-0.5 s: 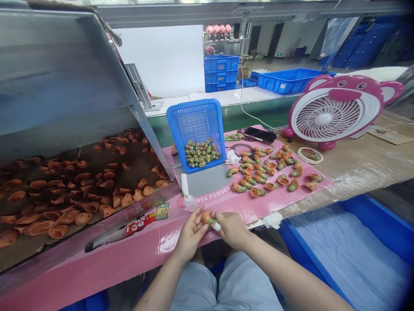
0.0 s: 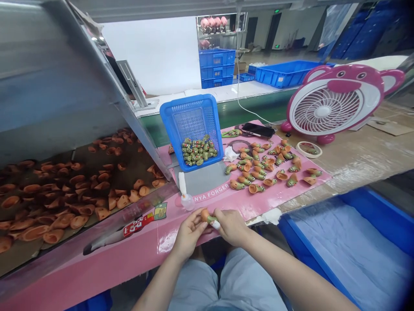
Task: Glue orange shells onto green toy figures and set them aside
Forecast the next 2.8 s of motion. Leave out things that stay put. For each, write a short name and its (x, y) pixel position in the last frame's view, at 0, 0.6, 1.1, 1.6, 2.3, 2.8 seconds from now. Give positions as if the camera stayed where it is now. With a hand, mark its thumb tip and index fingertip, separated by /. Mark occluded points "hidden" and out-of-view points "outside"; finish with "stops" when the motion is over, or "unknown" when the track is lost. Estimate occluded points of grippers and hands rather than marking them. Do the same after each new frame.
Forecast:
pile of green and orange toys: (268, 166) (268, 166) (268, 166) (268, 166) (271, 165) (285, 162)
right hand: (212, 222)/(215, 220) (212, 222)/(215, 220) (212, 221)/(216, 220) (211, 221)/(214, 218) (220, 182)/(221, 173) (252, 166)/(252, 160)

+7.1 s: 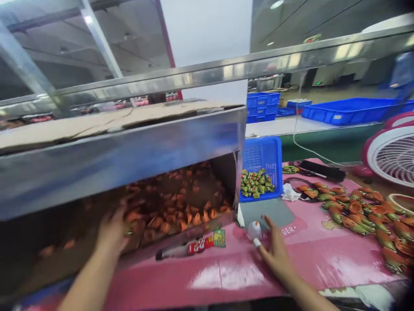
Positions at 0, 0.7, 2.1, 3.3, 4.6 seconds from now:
right hand: (260, 241)/(266, 218) outside/(300, 307) unknown

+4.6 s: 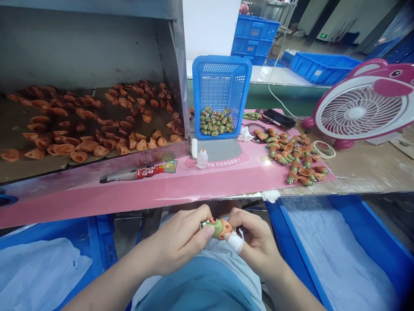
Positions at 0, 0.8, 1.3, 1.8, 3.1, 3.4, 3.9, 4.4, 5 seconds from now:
green toy figure with orange shell: (218, 229) (217, 229) (217, 247) (206, 262) (210, 249) (209, 236) (208, 219) (204, 216) (211, 219)
left hand: (213, 226)/(207, 237) (214, 234)/(204, 235) (211, 260)/(203, 249) (192, 256)/(216, 247) (204, 224)/(218, 250) (202, 205)/(213, 232) (202, 198)/(211, 211) (193, 200)/(205, 192) (216, 229)/(215, 200)
right hand: (225, 233)/(228, 238) (227, 239)/(231, 245) (230, 256)/(225, 256) (218, 274)/(216, 278) (223, 263)/(232, 273) (218, 248)/(227, 255) (215, 219)/(218, 223) (204, 228)/(211, 200) (211, 233)/(213, 205)

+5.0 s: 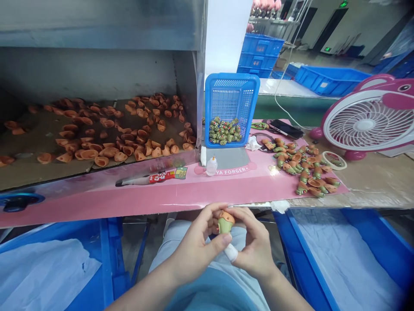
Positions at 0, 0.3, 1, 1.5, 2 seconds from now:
green toy figure with orange shell: (225, 225) (225, 226) (223, 237) (212, 232) (195, 230)
left hand: (231, 234)/(228, 207) (225, 234)/(224, 208) (222, 236)/(225, 225) (228, 256)/(217, 227) (203, 238)/(204, 224)
right hand: (224, 239)/(227, 211) (223, 242)/(226, 214) (229, 261)/(224, 220) (221, 252)/(219, 234) (215, 176)/(224, 161)

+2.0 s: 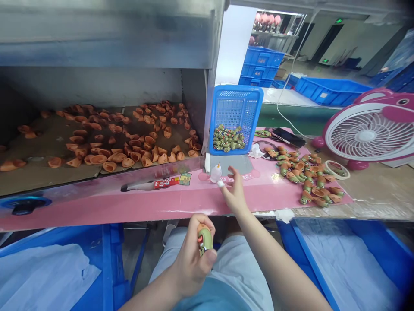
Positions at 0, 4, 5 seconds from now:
green toy figure with orange shell: (204, 238) (176, 221) (208, 236)
small clear glue bottle: (216, 174) (267, 205) (247, 178)
left hand: (213, 248)/(212, 233) (180, 219)/(183, 220) (226, 272)/(206, 206)
right hand: (221, 184)/(229, 168) (271, 210)/(269, 205) (228, 256)/(219, 254)

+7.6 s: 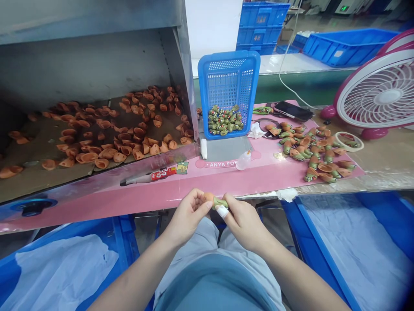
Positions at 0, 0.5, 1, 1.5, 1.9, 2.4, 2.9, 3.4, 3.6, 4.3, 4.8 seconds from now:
green toy figure with orange shell: (215, 201) (214, 199) (213, 198) (220, 213) (222, 232) (222, 232) (222, 231) (220, 224) (215, 209) (216, 208) (216, 212)
left hand: (213, 200)/(208, 204) (213, 198)/(208, 201) (216, 198)/(210, 199) (216, 218)/(212, 220) (212, 240)/(212, 238) (212, 242)/(213, 238) (211, 242)/(214, 238) (212, 230)/(211, 229) (214, 212)/(210, 215) (206, 205)/(208, 212) (209, 207)/(207, 216)
right hand: (220, 207)/(227, 213) (219, 202)/(225, 211) (220, 201)/(224, 209) (227, 223)/(234, 229) (230, 244)/(236, 248) (230, 242)/(237, 250) (230, 241)/(239, 250) (228, 231)/(235, 237) (223, 218)/(230, 224) (223, 206)/(229, 226) (220, 212)/(223, 228)

